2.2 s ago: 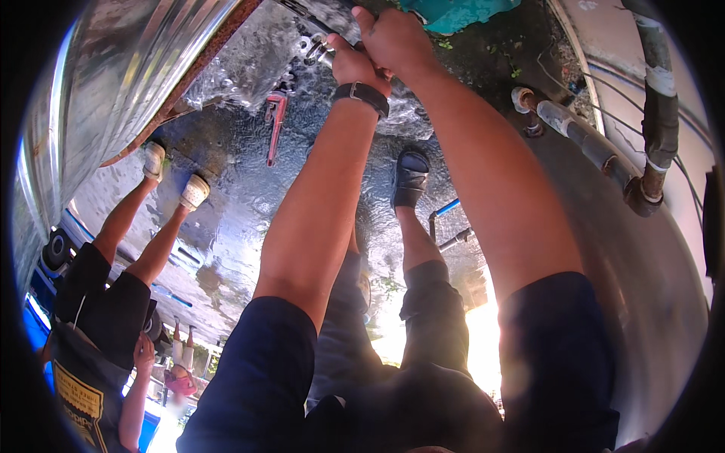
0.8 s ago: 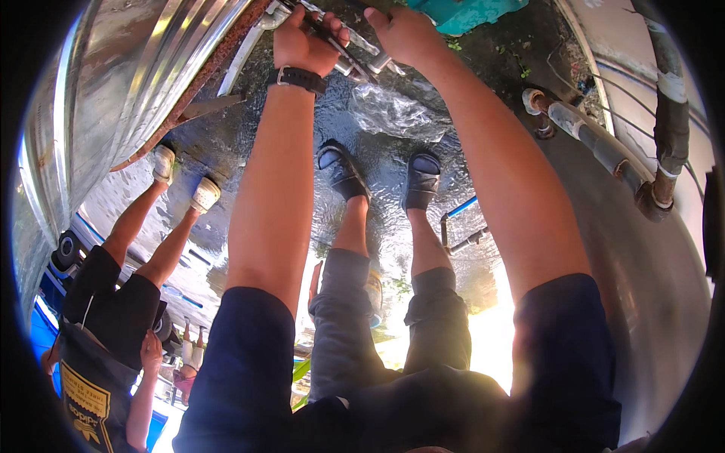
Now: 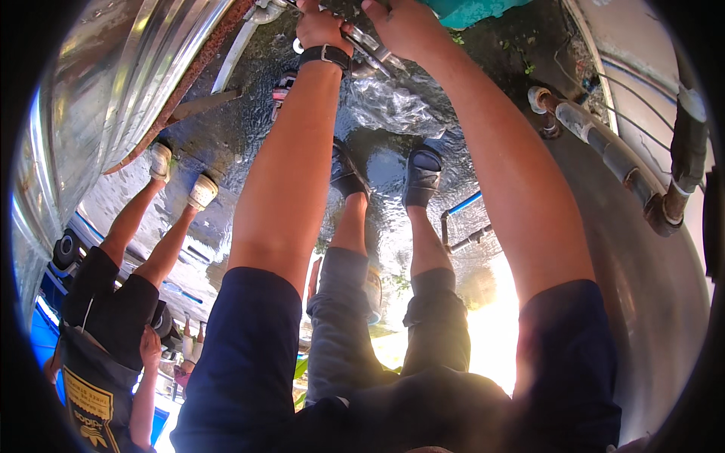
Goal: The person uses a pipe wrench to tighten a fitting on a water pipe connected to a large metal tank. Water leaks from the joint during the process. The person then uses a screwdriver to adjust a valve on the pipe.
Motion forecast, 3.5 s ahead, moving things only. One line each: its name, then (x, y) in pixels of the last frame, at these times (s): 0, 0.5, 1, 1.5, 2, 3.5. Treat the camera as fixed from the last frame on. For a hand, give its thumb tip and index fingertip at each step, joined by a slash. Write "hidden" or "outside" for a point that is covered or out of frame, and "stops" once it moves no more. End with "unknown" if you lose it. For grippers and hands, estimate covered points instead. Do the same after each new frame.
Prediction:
dark steel pipe wrench: (351, 41) (344, 34) (320, 24) (294, 19) (336, 31) (351, 29)
left hand: outside/(321, 6) (304, 11)/(331, 13) (354, 27)/(353, 34) (256, 0)/outside (318, 2)/(331, 9) outside

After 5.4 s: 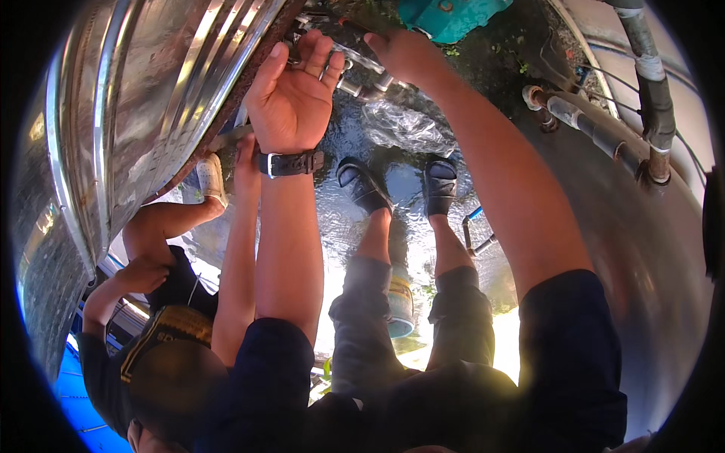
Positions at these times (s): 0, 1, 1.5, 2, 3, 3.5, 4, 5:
dark steel pipe wrench: hidden (342, 62) (349, 61) (349, 56) (352, 48) (350, 51) (338, 70) (342, 62)
left hand: (265, 53)/(283, 46) (278, 47)/(307, 40) (289, 22)/(302, 22) (286, 17)/(295, 18) (290, 12)/(302, 9) (293, 13)/(303, 10) (266, 26)/(283, 13) (281, 18)/(269, 22)
right hand: (368, 41)/(385, 44) (346, 82)/(339, 57) (383, 100)/(378, 73) (379, 94)/(374, 79) (384, 82)/(392, 79) (390, 86)/(393, 80) (367, 90)/(375, 83) (379, 92)/(385, 80)

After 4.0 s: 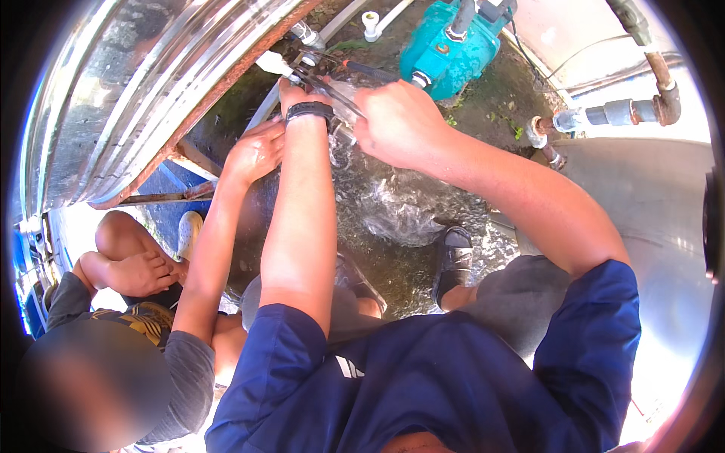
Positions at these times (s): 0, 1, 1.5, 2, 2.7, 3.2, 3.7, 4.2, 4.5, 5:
dark steel pipe wrench: (338, 97) (342, 106) (352, 101) (351, 99) (350, 96) (342, 92) (380, 78) (430, 145) hidden hidden
gray pipe fitting: hidden hidden hidden hidden hidden hidden (283, 80) (286, 91) (289, 92) (292, 98)
left hand: (276, 77)/(293, 69) (291, 74)/(279, 77) (296, 66)/(284, 82) (299, 68)/(287, 74) (285, 75)/(255, 79) (276, 82)/(265, 88) (267, 86)/(283, 91) (290, 76)/(278, 86) (294, 87)/(279, 90) (287, 86)/(286, 96)
right hand: (365, 122)/(374, 118) (377, 142)/(384, 130) (389, 127)/(391, 117) (322, 49)/(332, 47) (370, 122)/(381, 136) (371, 132)/(375, 123) (398, 119)/(408, 114) (465, 122)/(492, 125) (407, 149)/(415, 146) (303, 75)/(306, 71)

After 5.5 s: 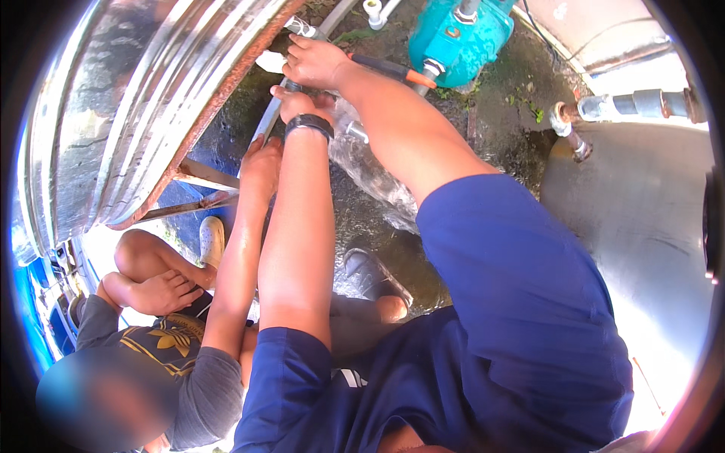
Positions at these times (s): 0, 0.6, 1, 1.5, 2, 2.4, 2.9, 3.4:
gray pipe fitting: (290, 86) (287, 87) (282, 84) (276, 80) (287, 92) (281, 96) (288, 93) hidden
left hand: (272, 87)/(304, 82) (288, 84)/(281, 93) (295, 95)/(270, 89) (281, 90)/(270, 82) (283, 82)/(294, 87) (285, 83)/(278, 87) (284, 74)/(287, 103) (302, 81)/(279, 75)
right hand: (296, 72)/(296, 64) (299, 72)/(292, 68) (289, 78)/(285, 75) (299, 76)/(295, 73) (302, 75)/(298, 75) (297, 83)/(301, 83) (297, 70)/(298, 65) (303, 70)/(301, 66)

